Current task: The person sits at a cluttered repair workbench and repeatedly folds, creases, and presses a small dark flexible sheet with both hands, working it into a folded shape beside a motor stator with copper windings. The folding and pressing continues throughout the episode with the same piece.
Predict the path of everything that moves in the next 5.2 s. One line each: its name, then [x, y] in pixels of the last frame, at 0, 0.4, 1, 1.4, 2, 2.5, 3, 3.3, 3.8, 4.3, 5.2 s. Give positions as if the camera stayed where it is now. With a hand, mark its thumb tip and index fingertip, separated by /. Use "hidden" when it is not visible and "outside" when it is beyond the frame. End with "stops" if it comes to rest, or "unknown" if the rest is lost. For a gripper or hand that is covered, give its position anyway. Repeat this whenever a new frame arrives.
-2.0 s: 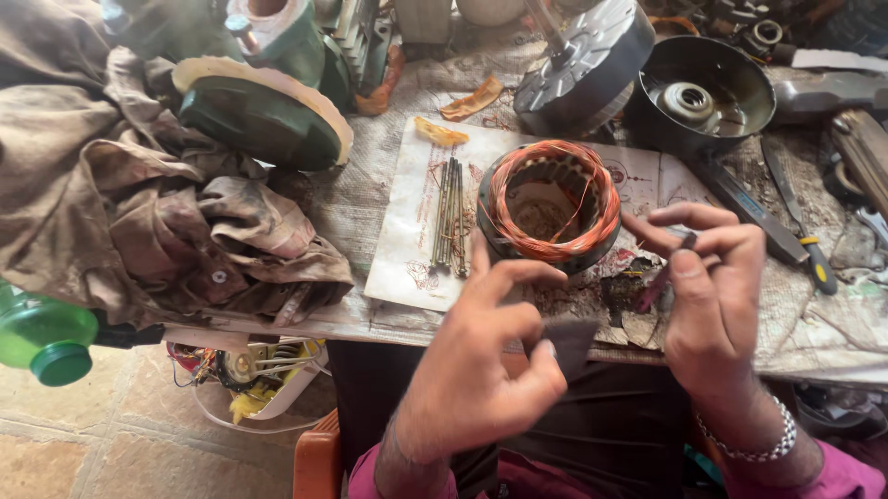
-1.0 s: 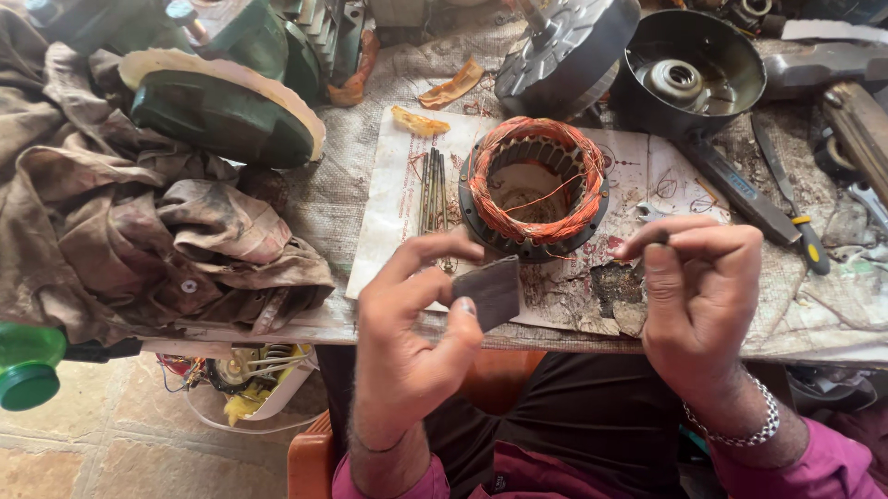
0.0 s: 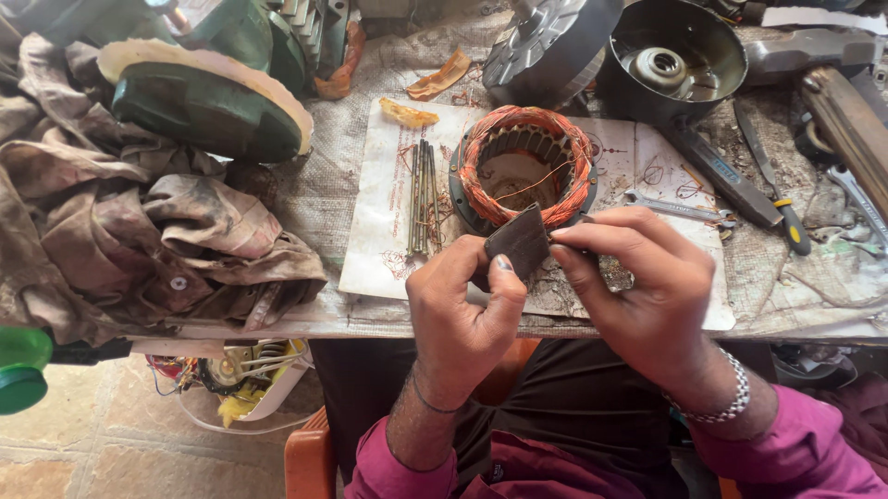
dark folded sandpaper sheet: [518, 244] [505, 119] [549, 143] [548, 155] [592, 221] [609, 243] [626, 232] [605, 237] [600, 248] [597, 247] [617, 244]
small dark sandpaper scrap: [584, 227] hidden hidden hidden hidden hidden hidden hidden hidden [661, 236] hidden
left hand: [503, 259]/[499, 264] [497, 149]/[492, 156] [559, 166]/[549, 161] [549, 167]/[543, 168] [592, 232]/[575, 246] [616, 260]/[599, 263] [634, 241]/[624, 231] [604, 240]/[605, 227] [603, 251]/[597, 246] [595, 251]/[597, 251] [617, 261]/[612, 261]
right hand: [558, 250]/[568, 229] [520, 152]/[521, 124] [577, 172]/[567, 143] [587, 156]/[588, 126] [631, 214]/[635, 195] [640, 239]/[652, 217] [662, 237]/[675, 216] [647, 240]/[655, 217] [641, 236]/[655, 213] [652, 253]/[704, 209] [643, 260]/[654, 244]

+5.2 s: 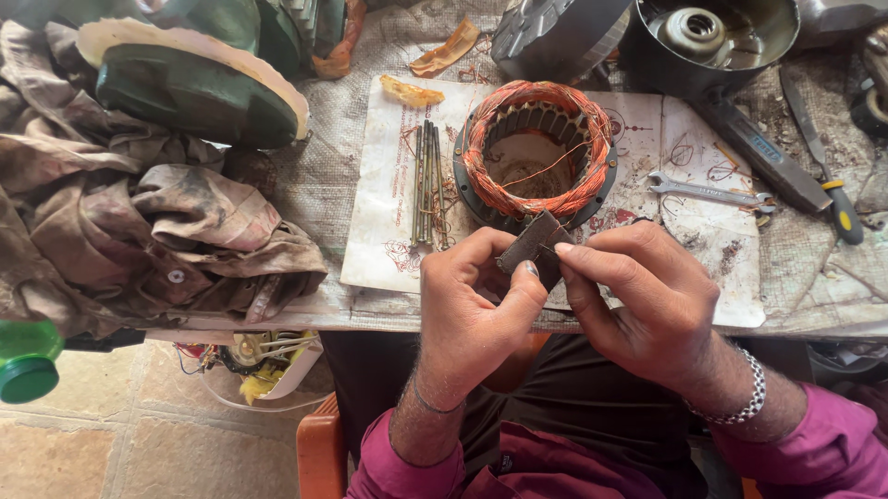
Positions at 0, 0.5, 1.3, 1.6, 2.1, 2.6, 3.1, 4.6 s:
dark folded sandpaper sheet: [537, 247] [527, 255] [530, 261] [532, 259] [536, 256] [523, 252] [518, 243] [516, 212]
left hand: [536, 265]/[534, 264] [525, 274]/[518, 280] [526, 280]/[519, 286] [526, 278]/[519, 284] [528, 273]/[521, 280] [524, 272]/[520, 276] [510, 263]/[504, 270] [511, 235]/[501, 245]
right hand: [566, 264]/[569, 249] [561, 268]/[558, 252] [560, 284]/[554, 270] [566, 276]/[561, 258] [574, 263]/[571, 244] [561, 273]/[556, 255] [547, 271]/[539, 254] [559, 228]/[552, 201]

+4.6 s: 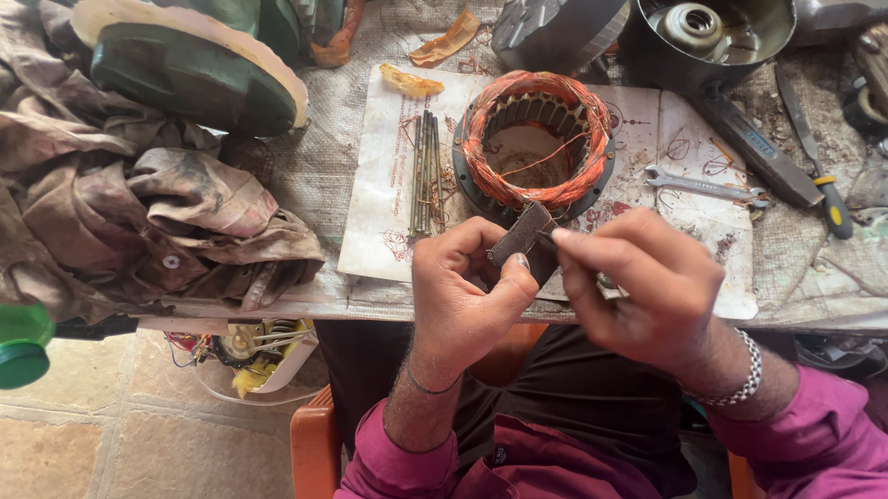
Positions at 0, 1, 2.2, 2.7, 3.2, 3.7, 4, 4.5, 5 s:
dark folded sandpaper sheet: [527, 240] [534, 233] [536, 221] [532, 229] [532, 233] [536, 226] stops
left hand: [524, 259]/[516, 266] [528, 252]/[522, 257] [528, 240]/[524, 246] [528, 246]/[520, 254] [528, 250]/[517, 258] [531, 243]/[522, 252] stops
right hand: [563, 254]/[558, 236] [573, 248]/[566, 230] [568, 241]/[563, 224] [575, 244]/[573, 226] [577, 243]/[579, 227] [572, 240]/[569, 225] [572, 236]/[574, 217] [570, 239]/[570, 221] [566, 241]/[566, 223]

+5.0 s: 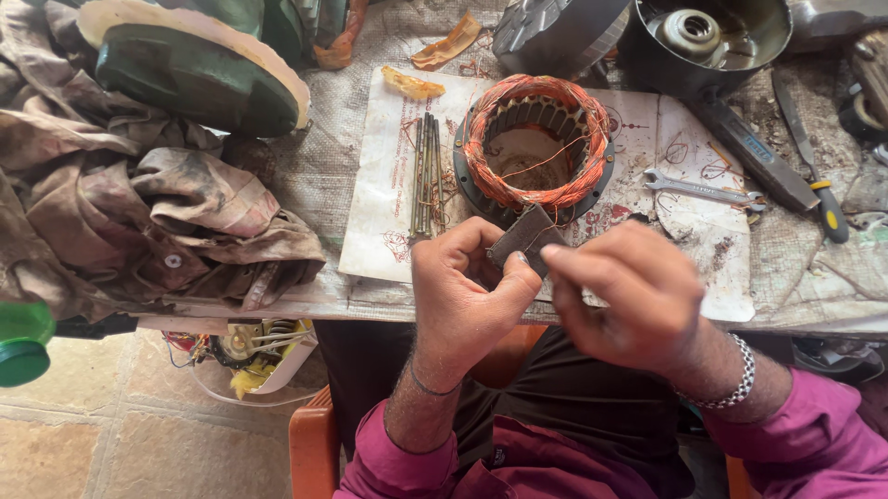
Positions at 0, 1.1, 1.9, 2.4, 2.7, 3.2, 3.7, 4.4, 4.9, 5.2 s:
right hand: [557, 259]/[557, 244] [556, 261]/[551, 241] [566, 242]/[564, 224] [561, 258]/[558, 242] [567, 245]/[568, 228] [569, 241]/[570, 223] [575, 241]/[573, 221] [575, 236]/[576, 217] [581, 242]/[578, 218] [570, 248]/[568, 227]

